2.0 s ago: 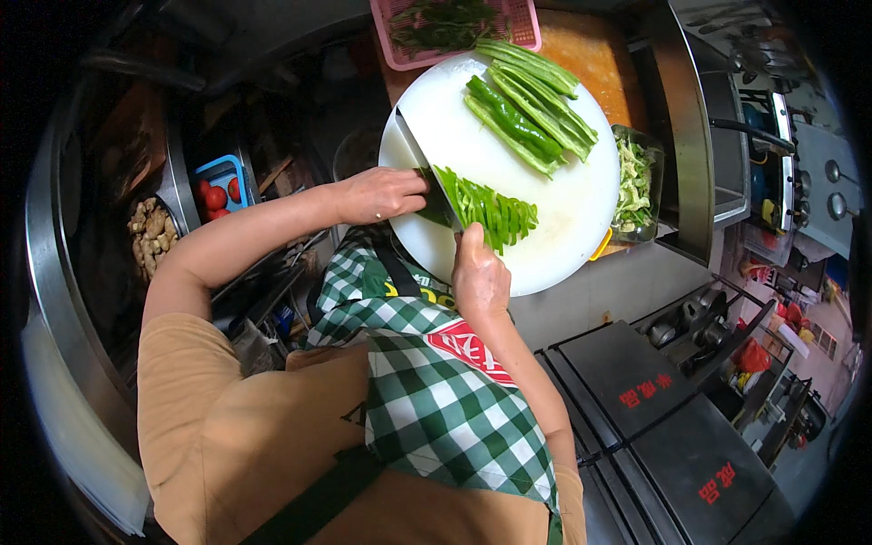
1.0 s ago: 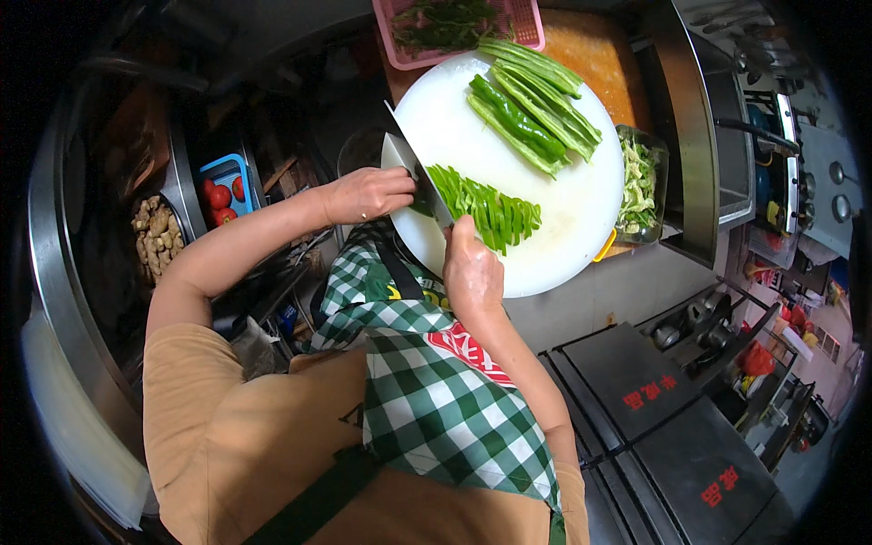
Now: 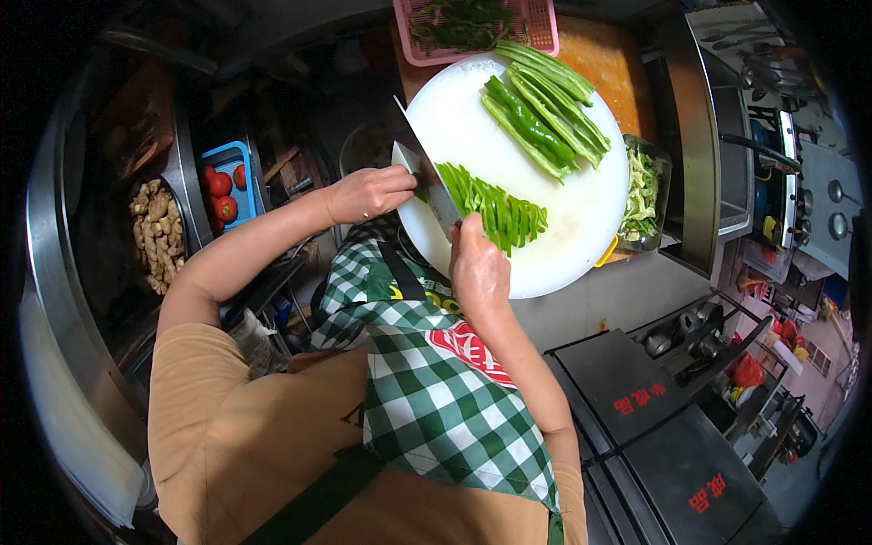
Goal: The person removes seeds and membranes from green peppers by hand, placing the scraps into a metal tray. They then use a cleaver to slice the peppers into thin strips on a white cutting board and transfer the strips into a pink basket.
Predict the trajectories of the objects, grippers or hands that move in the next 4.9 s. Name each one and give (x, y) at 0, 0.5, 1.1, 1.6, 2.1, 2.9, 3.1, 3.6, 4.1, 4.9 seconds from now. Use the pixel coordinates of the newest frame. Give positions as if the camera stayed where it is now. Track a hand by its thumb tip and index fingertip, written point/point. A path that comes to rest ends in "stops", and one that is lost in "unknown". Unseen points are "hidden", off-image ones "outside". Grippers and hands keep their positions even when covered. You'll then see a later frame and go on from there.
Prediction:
steel cleaver: (433, 173) (485, 190) (508, 244) (511, 168) (596, 236) (550, 257) (547, 249) (542, 249) (451, 239) (543, 201)
green pepper pieces: (486, 210) (458, 203) (508, 207) (533, 107) hidden hidden hidden hidden hidden hidden
green pepper pieces: (529, 128) (529, 128) (529, 128) (529, 128) (529, 128) (500, 163) (502, 154) (503, 165) (596, 93) (480, 199)
left hand: (396, 202)/(408, 192) (413, 196)/(421, 184) (526, 251)/(532, 195) (547, 140)/(548, 109) (487, 75)/(490, 63) (487, 171)/(499, 146) (484, 158)/(489, 131) (495, 172)/(521, 164) (545, 80)/(581, 66) (479, 218)/(499, 211)
right hand: (455, 233)/(470, 235) (506, 252)/(512, 256) (508, 287)/(507, 293) (519, 207)/(516, 215) (578, 294)/(575, 295) (531, 296)/(529, 301) (530, 287)/(528, 294) (524, 286)/(522, 288) (491, 280)/(501, 279) (549, 256)/(559, 262)

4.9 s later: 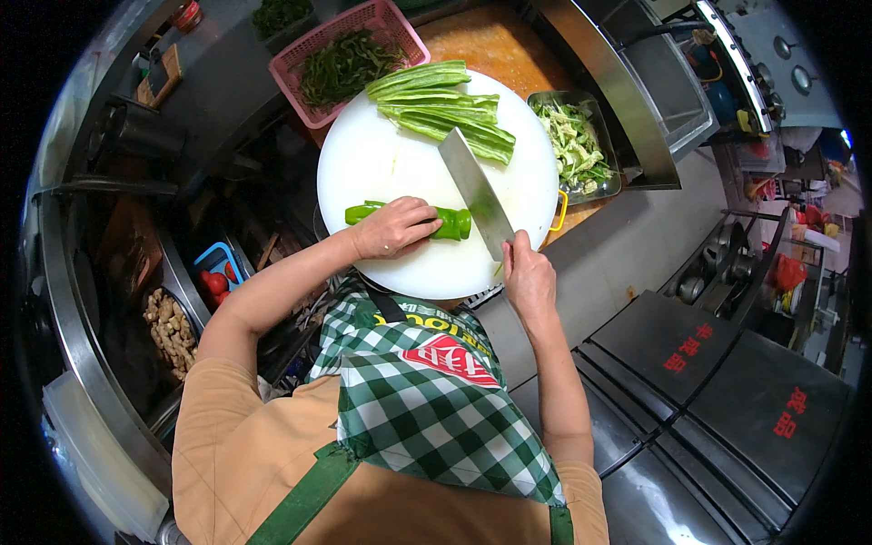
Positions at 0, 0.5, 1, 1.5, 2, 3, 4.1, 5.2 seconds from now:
steel cleaver: (478, 196) (477, 204) (459, 199) (458, 199) (453, 199) (442, 202) (438, 201) (428, 199)
left hand: (426, 237)/(440, 223) (437, 239)/(447, 232) (439, 241)/(446, 232) (441, 240)/(441, 232) (442, 239)/(439, 230) (427, 237)/(433, 231) (412, 238)/(426, 228) (407, 238)/(411, 229)
right hand: (505, 245)/(518, 247) (518, 262)/(528, 263) (503, 257)/(513, 256) (503, 258)/(507, 257) (494, 263)/(497, 258) (484, 270)/(487, 264) (465, 253)/(481, 256) (456, 253)/(470, 255)

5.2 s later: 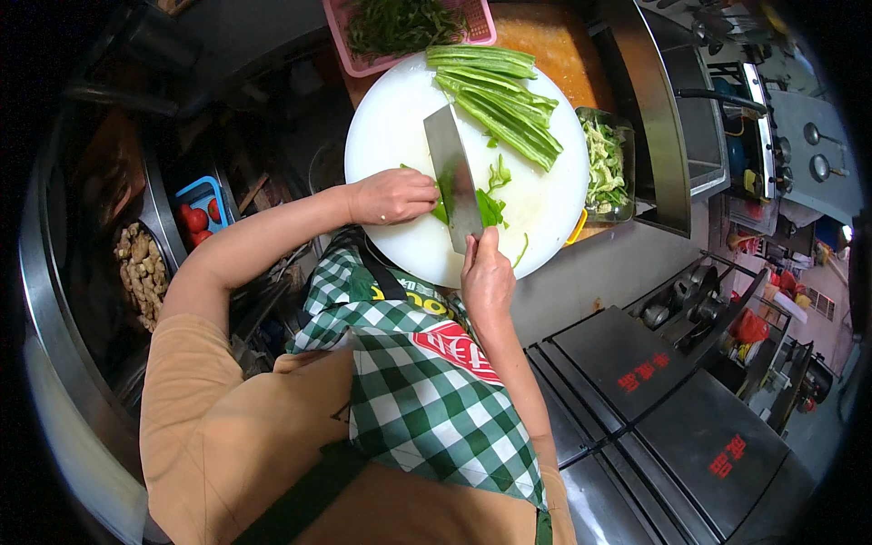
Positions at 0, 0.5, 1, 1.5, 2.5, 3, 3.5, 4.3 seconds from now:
steel cleaver: (454, 180) (437, 174) (430, 175) (425, 172) (407, 171) (404, 174) (398, 174) (529, 225)
left hand: (421, 213)/(427, 205) (411, 206)/(412, 200) (408, 208)/(413, 201) (399, 207)/(406, 200) (381, 207)/(386, 200) (378, 208)/(384, 201) (373, 214)/(383, 203) (414, 189)/(408, 142)
right hand: (469, 241)/(482, 246) (458, 244)/(469, 245) (456, 246)/(465, 246) (452, 237)/(462, 238) (451, 244)/(455, 237) (447, 246)/(449, 238) (441, 249)/(443, 240) (522, 290)/(528, 291)

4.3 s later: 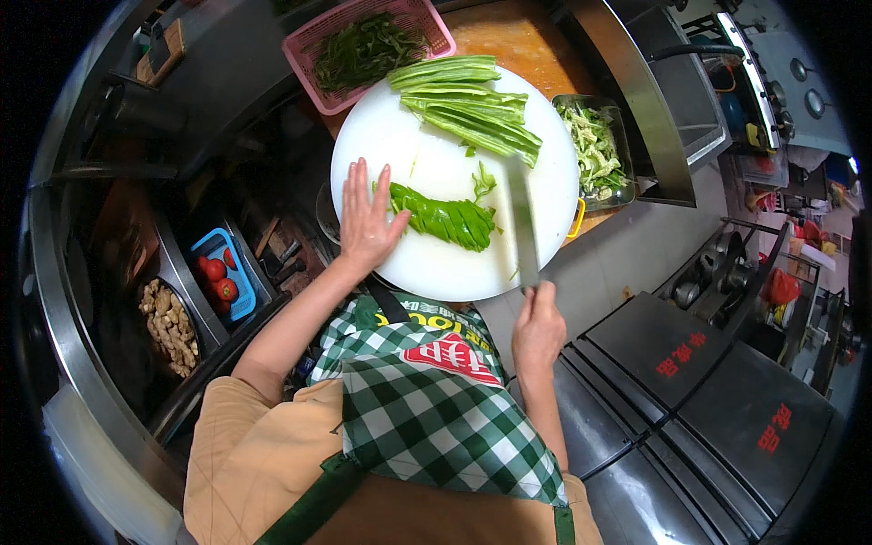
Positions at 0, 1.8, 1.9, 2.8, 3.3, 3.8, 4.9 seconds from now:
steel cleaver: (522, 225) (531, 257) (535, 263) (530, 248) (440, 210) (525, 196) (484, 192)
green pepper pieces: (473, 120) (473, 120) (473, 120) (471, 94) (475, 147) (442, 200) (431, 212)
left hand: (406, 210)/(389, 167) (396, 131)/(399, 121) (402, 153)/(406, 144) (438, 109)/(451, 99) (439, 180)/(474, 127) (419, 198)/(453, 167) (435, 225)/(459, 214)
right hand: (525, 292)/(532, 292) (525, 312)/(523, 316) (528, 320)/(525, 322) (520, 293)/(516, 300) (459, 225)/(463, 223) (533, 242)/(536, 251) (522, 250)/(533, 252)

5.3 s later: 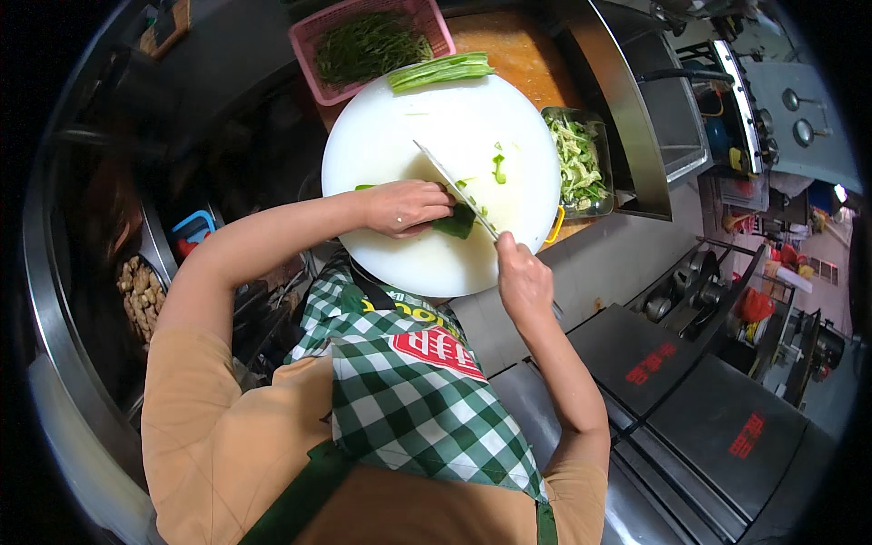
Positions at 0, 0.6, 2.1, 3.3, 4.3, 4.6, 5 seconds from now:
steel cleaver: (459, 193) (461, 198) (454, 195) (438, 194) (419, 184) stops
left hand: (425, 229)/(448, 217) (425, 227)/(445, 212) (419, 225)/(431, 210) (415, 226)/(413, 216) (408, 226)/(401, 219) (405, 228)/(404, 222) (392, 227)/(395, 214)
right hand: (505, 253)/(509, 254) (496, 262)/(506, 262) (489, 250)/(501, 251) (475, 247)/(491, 245) (453, 244)/(468, 242) (448, 242)/(463, 246) (457, 246)/(473, 248)

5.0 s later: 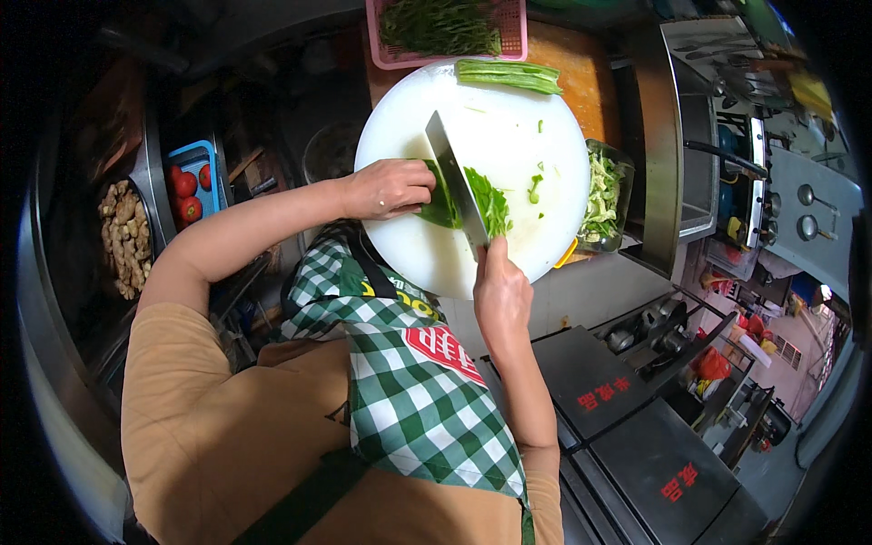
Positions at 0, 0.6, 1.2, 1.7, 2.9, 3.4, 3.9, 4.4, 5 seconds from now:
steel cleaver: (458, 185) (444, 174) (439, 177) (428, 167) (416, 170) (405, 176) stops
left hand: (415, 211)/(423, 200) (417, 209)/(423, 197) (397, 202)/(413, 191) (402, 199)/(412, 187) (384, 195)/(394, 187) (383, 200)/(386, 190) (373, 198)/(379, 190) stops
right hand: (479, 251)/(494, 256) (462, 244)/(477, 248) (465, 244)/(478, 248) (450, 238)/(459, 240) (448, 236)/(463, 236) (436, 248)/(443, 244) (435, 234)/(450, 234) (427, 235)/(441, 237) (425, 238)/(440, 238)

